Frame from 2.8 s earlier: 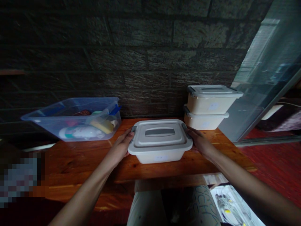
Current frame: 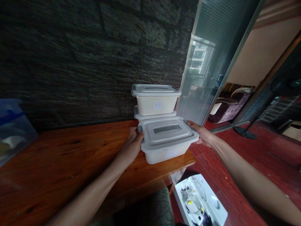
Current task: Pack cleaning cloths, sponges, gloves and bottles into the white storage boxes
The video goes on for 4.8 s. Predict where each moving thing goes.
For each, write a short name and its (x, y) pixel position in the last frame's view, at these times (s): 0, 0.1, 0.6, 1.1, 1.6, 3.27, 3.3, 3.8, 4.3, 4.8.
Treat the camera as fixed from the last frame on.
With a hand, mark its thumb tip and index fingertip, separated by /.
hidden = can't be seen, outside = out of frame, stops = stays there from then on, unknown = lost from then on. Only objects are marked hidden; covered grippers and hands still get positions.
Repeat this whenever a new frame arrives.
white storage box: (157, 102) (157, 102) (157, 102) (157, 102) (150, 95) (63, 163) (63, 163) (51, 166) (40, 163) (40, 163)
grey box lid with handle: (157, 89) (157, 89) (157, 89) (157, 89) (150, 80) (68, 144) (68, 145) (61, 145) (31, 123) (137, 93)
left hand: (144, 130)/(142, 132) (144, 130)/(142, 132) (144, 130)/(143, 133) (122, 96)/(126, 104) (128, 81)/(128, 86) outside/(11, 147) outside/(11, 146) outside/(3, 150) outside (65, 95)/(71, 88)
right hand: (187, 124)/(183, 125) (187, 124)/(183, 125) (187, 125)/(183, 127) (192, 92)/(190, 95) (170, 76)/(170, 80) (111, 134)/(110, 133) (111, 134)/(111, 131) (105, 128)/(107, 130) (95, 116)/(102, 107) (192, 86)/(177, 99)

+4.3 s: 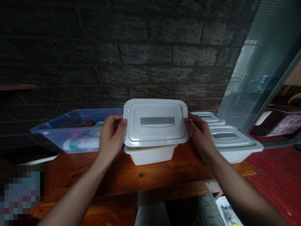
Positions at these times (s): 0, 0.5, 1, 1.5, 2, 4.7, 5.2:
grey box lid with handle: (157, 122) (215, 106) (226, 131) (222, 135) (219, 138) stops
left hand: (128, 119)/(128, 118) (180, 107)/(177, 103) (208, 134)/(210, 128) (205, 140)/(209, 136) (181, 129)/(185, 126) unknown
right hand: (188, 120)/(184, 114) (271, 100)/(248, 109) (271, 136)/(261, 131) (262, 141)/(255, 135) (298, 142)/(297, 129) (102, 122)/(105, 120) unknown

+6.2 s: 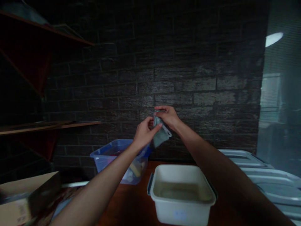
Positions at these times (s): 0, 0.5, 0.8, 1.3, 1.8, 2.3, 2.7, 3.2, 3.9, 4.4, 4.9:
green cleaning cloth: (160, 132) (174, 161) (183, 160) (178, 147) (178, 149) (176, 147) (178, 149) (177, 148) (176, 147) (175, 145) (174, 142)
left hand: (161, 125)/(158, 122) (177, 129)/(175, 131) (178, 144)/(177, 145) (160, 132)/(161, 134) (154, 129)/(155, 134) (152, 128)/(150, 136) (151, 127)/(152, 134) (150, 127)/(150, 135) (149, 128)/(150, 134) (152, 128)/(152, 132) (149, 126)/(149, 131)
right hand: (154, 113)/(154, 108) (176, 137)/(174, 124) (183, 128)/(184, 136) (196, 126)/(197, 133) (199, 124)/(203, 136) (202, 124)/(208, 136) (203, 124)/(206, 135) (204, 127)/(205, 133) (200, 125)/(204, 135) (200, 126)/(201, 133) (198, 125)/(198, 129)

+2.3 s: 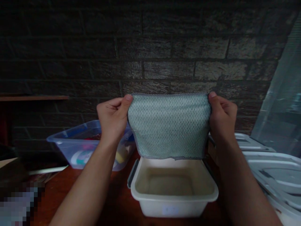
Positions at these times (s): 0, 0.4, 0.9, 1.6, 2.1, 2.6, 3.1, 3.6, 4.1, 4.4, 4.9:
green cleaning cloth: (169, 127) (172, 131) (171, 129) (169, 128) (168, 124) (167, 121) (166, 122) (168, 121) (166, 121) (166, 121) (175, 125)
left hand: (132, 97)/(130, 111) (131, 96)/(134, 108) (129, 97)/(130, 110) (130, 100)/(132, 111) (133, 99)/(134, 106) (129, 97)/(130, 104) (127, 97)/(129, 103) (128, 97)/(130, 104) (128, 97)/(130, 104) (129, 99)/(131, 104) (139, 106)/(137, 114)
right hand: (211, 94)/(216, 113) (213, 94)/(212, 112) (210, 101)/(211, 109) (206, 99)/(209, 112) (204, 101)/(205, 110) (203, 98)/(202, 104) (205, 97)/(203, 103) (205, 96)/(203, 104) (205, 95)/(203, 104) (205, 96)/(202, 105) (208, 98)/(209, 109)

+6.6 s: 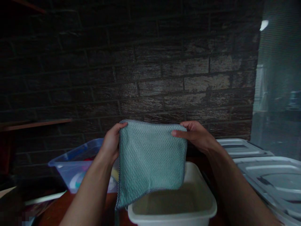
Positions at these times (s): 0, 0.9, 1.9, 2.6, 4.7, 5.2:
green cleaning cloth: (151, 160) (162, 142) (163, 145) (173, 155) (159, 143) (156, 140)
left hand: (128, 123)/(132, 126) (128, 119)/(132, 124) (129, 119)/(131, 128) (145, 134)/(148, 124) (134, 121)/(135, 121) (128, 118)/(128, 117)
right hand: (173, 134)/(176, 136) (193, 109)/(196, 124) (192, 111)/(195, 125) (189, 110)/(189, 120) (184, 115)/(184, 114) (178, 123)/(180, 116)

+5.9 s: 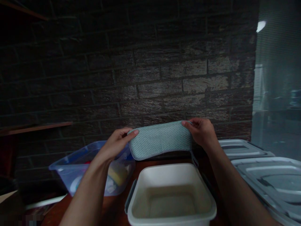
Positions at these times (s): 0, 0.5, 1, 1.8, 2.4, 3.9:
green cleaning cloth: (161, 140) (164, 167) (164, 153) (164, 175) (167, 176) (161, 171)
left hand: (139, 132)/(139, 135) (164, 146)/(159, 150) (157, 136)/(148, 128) (157, 143)/(157, 133) (163, 146)/(160, 134) (158, 136)/(159, 129)
right hand: (183, 124)/(186, 128) (159, 155)/(160, 154) (165, 136)/(165, 122) (164, 143)/(162, 145) (163, 146)/(164, 143) (167, 140)/(167, 136)

